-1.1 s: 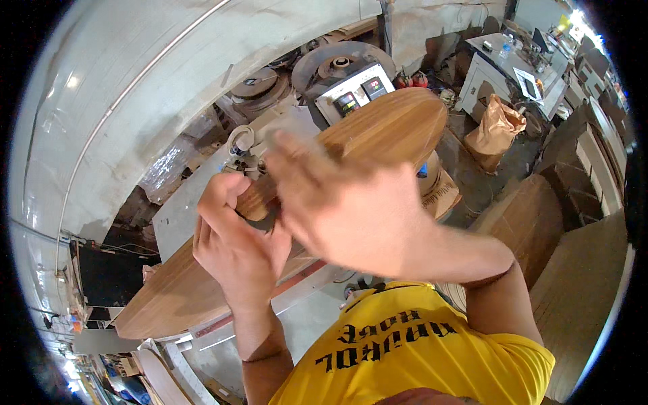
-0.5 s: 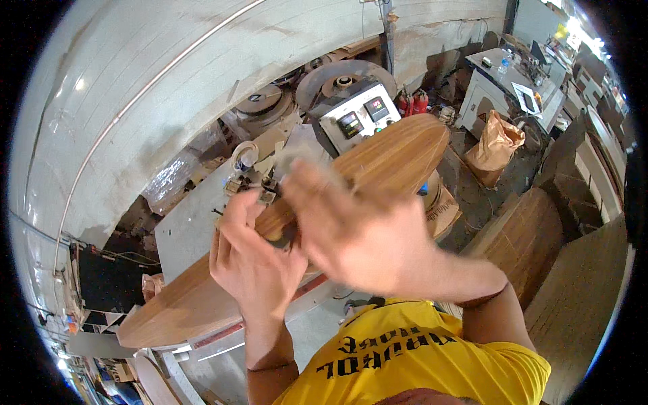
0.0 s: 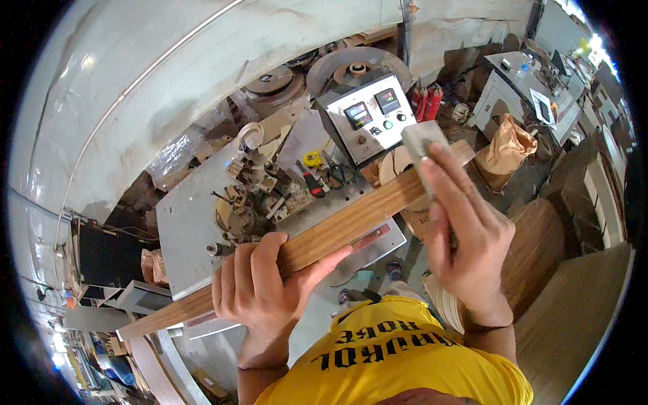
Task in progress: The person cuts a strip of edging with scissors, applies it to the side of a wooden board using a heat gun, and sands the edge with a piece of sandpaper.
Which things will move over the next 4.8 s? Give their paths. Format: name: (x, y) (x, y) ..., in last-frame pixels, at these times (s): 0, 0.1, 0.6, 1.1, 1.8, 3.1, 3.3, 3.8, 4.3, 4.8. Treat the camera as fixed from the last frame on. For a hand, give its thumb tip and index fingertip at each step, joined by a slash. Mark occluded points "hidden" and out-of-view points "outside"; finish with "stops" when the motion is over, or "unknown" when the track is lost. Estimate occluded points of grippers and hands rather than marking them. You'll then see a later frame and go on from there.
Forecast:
oval wooden board: (316, 241) (319, 244) (323, 251) (321, 247) (324, 253) (306, 233) (324, 223) (345, 196) (321, 207) (326, 253)
grey sandpaper block: (427, 150) (444, 151) (437, 156) (415, 161) (415, 174) (343, 183) (428, 117) (461, 242) (425, 228) hidden
left hand: (339, 248)/(278, 241) (339, 253)/(283, 247) (339, 258)/(284, 249) (339, 254)/(283, 244) (347, 260)/(289, 251) (323, 236)/(265, 226) (315, 224)/(260, 218) (285, 191)/(237, 189) (173, 231)/(171, 217) (143, 209)/(172, 222)
right hand: (442, 208)/(428, 165) (452, 203)/(445, 161) (436, 219)/(432, 171) (420, 231)/(410, 182) (416, 243)/(408, 194) (360, 246)/(345, 206) (440, 163)/(435, 136) (468, 235)/(461, 234) (421, 238)/(424, 240) (418, 244)/(420, 248)

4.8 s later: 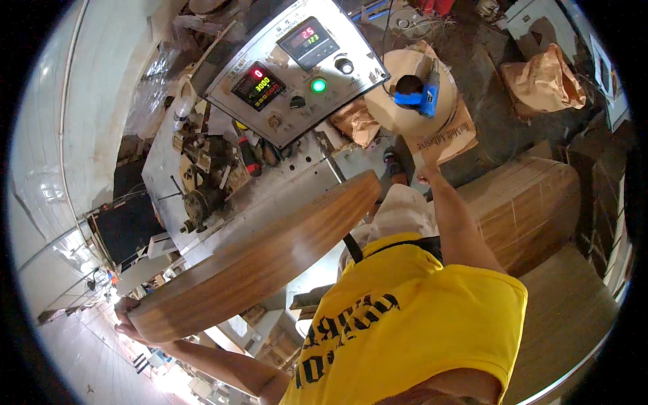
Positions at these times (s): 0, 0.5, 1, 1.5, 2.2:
oval wooden board: (258, 258) (252, 256) (239, 219) (190, 251) (192, 252)
left hand: (117, 330)/(132, 305) (111, 318)/(125, 301) (108, 299)/(121, 278) (109, 266)/(124, 262) (133, 281)/(123, 272)
right hand: (414, 168)/(417, 173) (423, 148)/(426, 153) (427, 132)/(425, 133) (397, 125)/(380, 95) (417, 58)/(401, 24)

